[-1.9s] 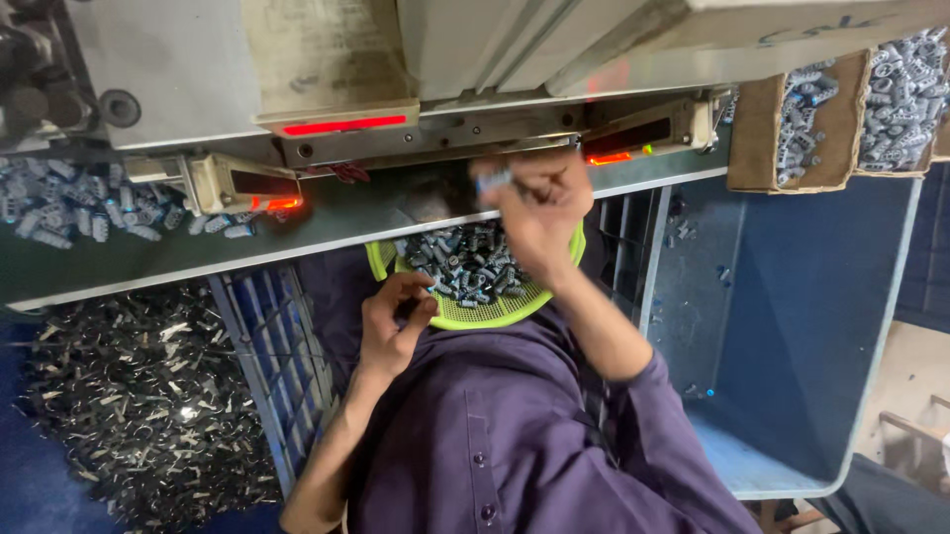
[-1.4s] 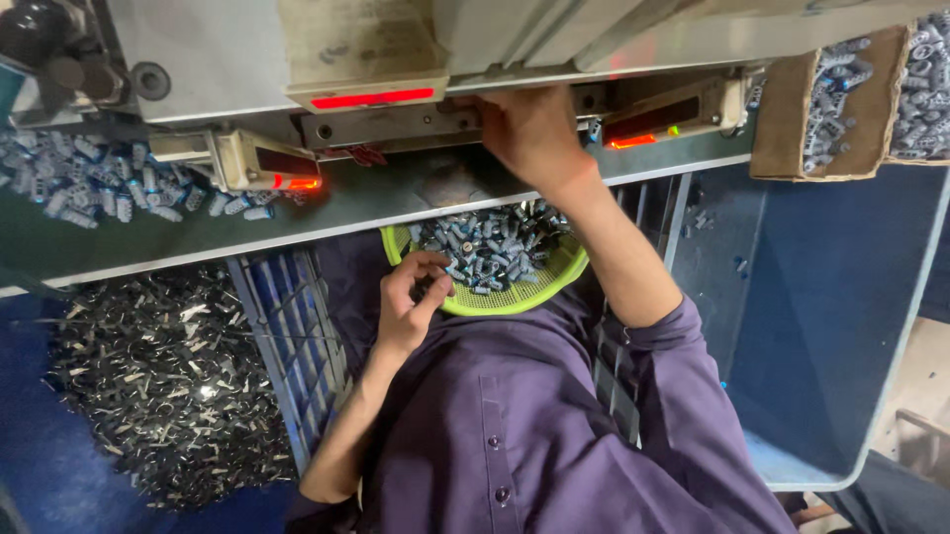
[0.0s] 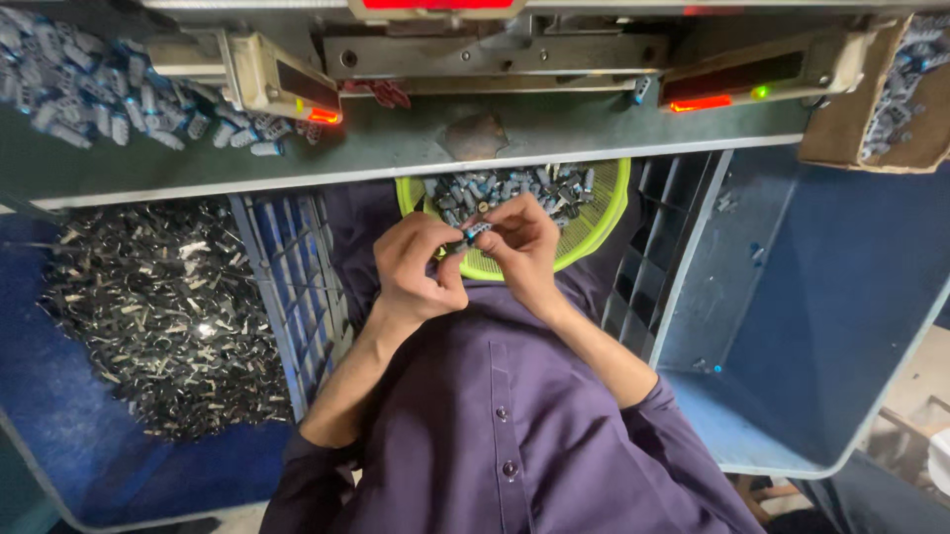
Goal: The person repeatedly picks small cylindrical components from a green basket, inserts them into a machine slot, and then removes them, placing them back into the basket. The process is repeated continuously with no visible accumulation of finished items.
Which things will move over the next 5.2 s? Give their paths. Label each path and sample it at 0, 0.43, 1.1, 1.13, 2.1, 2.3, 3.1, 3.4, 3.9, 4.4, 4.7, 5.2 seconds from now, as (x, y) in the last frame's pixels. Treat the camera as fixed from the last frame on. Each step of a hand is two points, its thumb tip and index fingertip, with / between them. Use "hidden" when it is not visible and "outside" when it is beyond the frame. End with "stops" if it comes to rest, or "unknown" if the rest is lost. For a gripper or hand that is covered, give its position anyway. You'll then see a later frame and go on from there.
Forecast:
small grey cylindrical component with blue cap: (475, 233) (434, 258) (431, 249) (434, 249) (416, 259) (454, 234) (919, 209) hidden hidden hidden hidden hidden
thin metal pick with black handle: (442, 252) (345, 312) (370, 273) (375, 270) hidden hidden hidden hidden hidden hidden (458, 269) (392, 233)
left hand: (456, 242)/(455, 235) (384, 317)/(371, 304) (404, 259)/(392, 257) (410, 257)/(393, 257) (386, 257)/(391, 242) (381, 247)/(399, 225) (462, 259)/(452, 250) (475, 266)/(472, 252) (474, 261)/(470, 246) (484, 287)/(474, 259) (493, 274)/(489, 261) (448, 291)/(466, 268)
right hand: (475, 230)/(491, 212) (433, 260)/(456, 236) (429, 255)/(459, 239) (432, 252)/(461, 237) (424, 259)/(443, 240) (454, 245)/(466, 227) (938, 219)/(906, 210) (942, 187)/outside (549, 202)/(568, 187) (538, 268)/(521, 246) (514, 266)/(519, 258) (490, 252)/(500, 240)

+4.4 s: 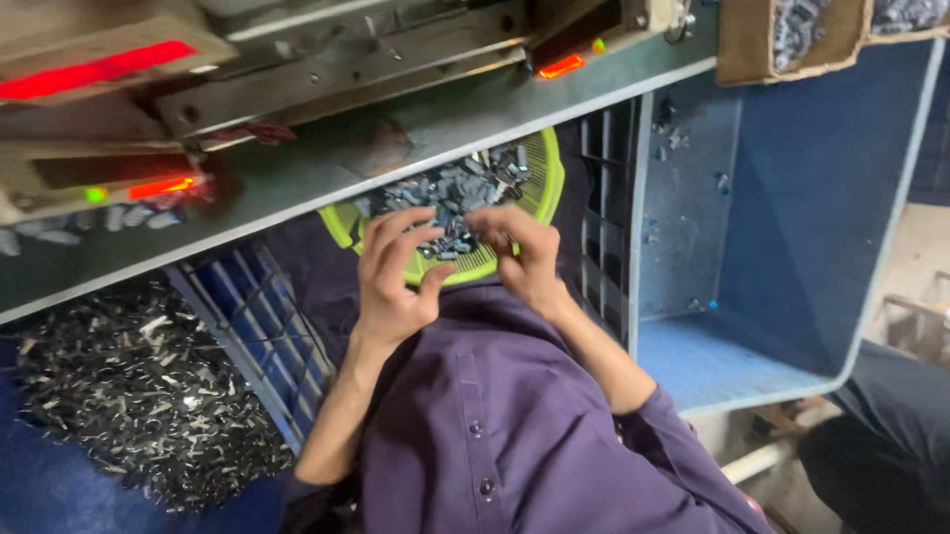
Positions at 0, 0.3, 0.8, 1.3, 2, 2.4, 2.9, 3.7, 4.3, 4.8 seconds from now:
small grey cylindrical component with blue cap: hidden (458, 234) (444, 229) (395, 156) outside hidden hidden hidden hidden hidden
small grey cylindrical component with blue cap: hidden hidden hidden hidden hidden hidden (365, 206) (435, 196) (502, 203) (379, 135)
thin metal pick with black handle: hidden (418, 250) (349, 232) (282, 214) (282, 188) (298, 258) (305, 233) hidden hidden hidden
left hand: (447, 260)/(430, 236) (453, 246)/(445, 234) (413, 271)/(422, 245) (308, 180)/(284, 218) (311, 157)/(292, 196) (328, 221)/(346, 223) (341, 210)/(326, 199) (320, 339)/(310, 318) (384, 192)/(395, 160) (393, 210)/(396, 193)
right hand: (499, 231)/(476, 214) (473, 234)/(474, 226) (448, 227)/(456, 214) (396, 164)/(422, 138) outside (354, 252)/(344, 234) (392, 203)/(398, 193) (441, 196)/(444, 187) (497, 197)/(525, 195) (385, 135)/(406, 123)

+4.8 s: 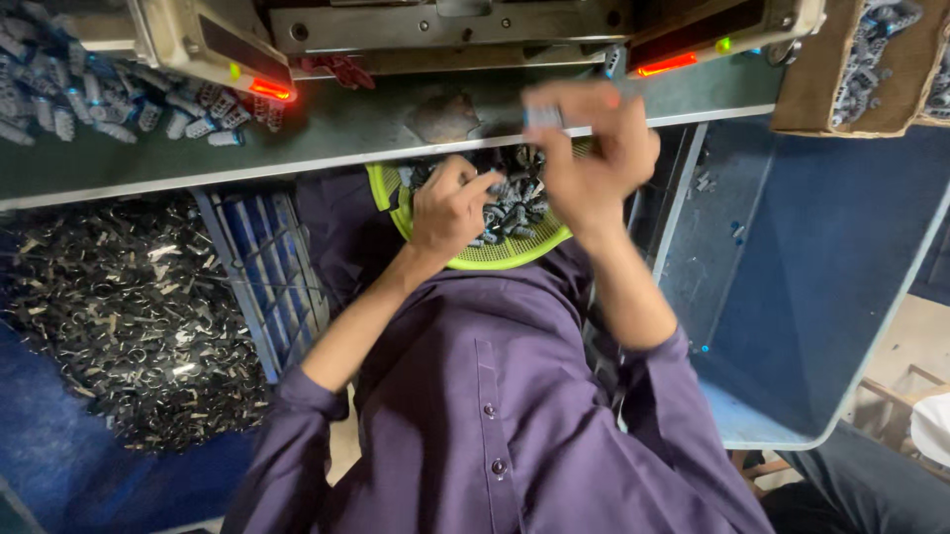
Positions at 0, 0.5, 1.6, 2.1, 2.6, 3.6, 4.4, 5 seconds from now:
small grey cylindrical component with blue cap: hidden (443, 211) (498, 201) hidden hidden hidden hidden hidden
small grey cylindrical component with blue cap: hidden hidden hidden hidden hidden (469, 207) (557, 187) (552, 196)
thin metal pick with black handle: hidden hidden hidden (377, 125) (377, 150) hidden hidden hidden
left hand: (493, 189)/(504, 174) (458, 220)/(445, 203) (436, 274)/(422, 264) (427, 106)/(401, 131) (421, 135)/(406, 147) (439, 226)/(444, 209) (446, 229)/(444, 214) (455, 189)/(451, 190)
right hand: (543, 119)/(576, 111) (502, 22)/(480, 8) (508, 194)/(509, 190) unknown

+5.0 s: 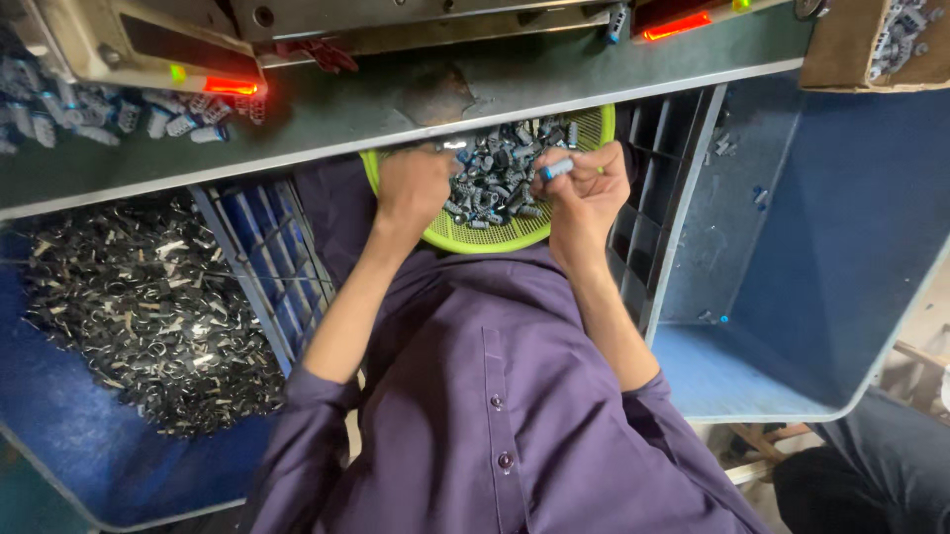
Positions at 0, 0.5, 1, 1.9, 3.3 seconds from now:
left hand: (457, 166)/(453, 167) (455, 167)/(455, 169) (443, 217)/(436, 195) (457, 208)/(456, 178) (384, 138)/(380, 125)

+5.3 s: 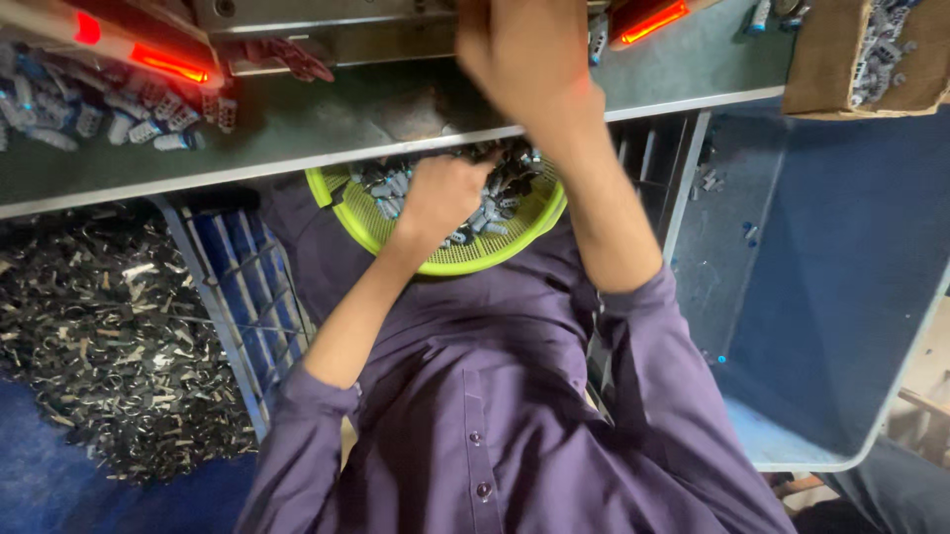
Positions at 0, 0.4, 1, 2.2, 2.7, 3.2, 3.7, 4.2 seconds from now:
small grey cylindrical component with blue cap: hidden hidden (448, 209) (477, 190) hidden hidden hidden hidden
left hand: (480, 170)/(491, 157) (490, 179)/(497, 166) (429, 218)/(448, 192) (76, 367)/(59, 345) (443, 176)/(445, 165) (456, 164)/(458, 153) (473, 199)/(466, 175) (471, 215)/(459, 194)
right hand: (477, 20)/(465, 1) (487, 26)/(466, 7) (458, 203)/(457, 190) (483, 196)/(497, 180) (476, 29)/(492, 23) (500, 33)/(490, 22) (505, 196)/(512, 185) (495, 204)/(510, 193)

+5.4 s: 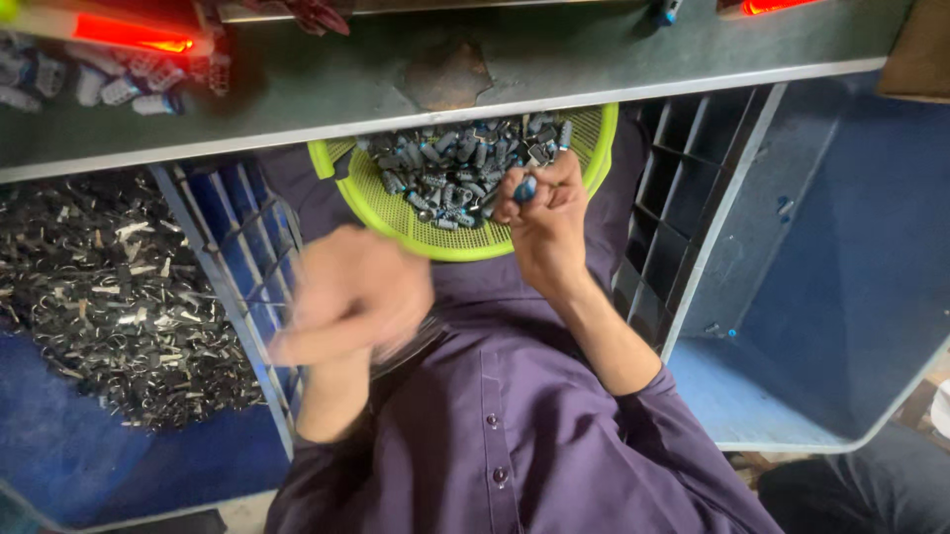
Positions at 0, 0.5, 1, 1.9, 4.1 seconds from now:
left hand: (393, 288)/(390, 270) (466, 219)/(459, 210) (552, 188)/(540, 176) (564, 196)/(583, 182) (475, 206)/(491, 208)
right hand: (523, 191)/(545, 180) (524, 28)/(549, 16) unknown

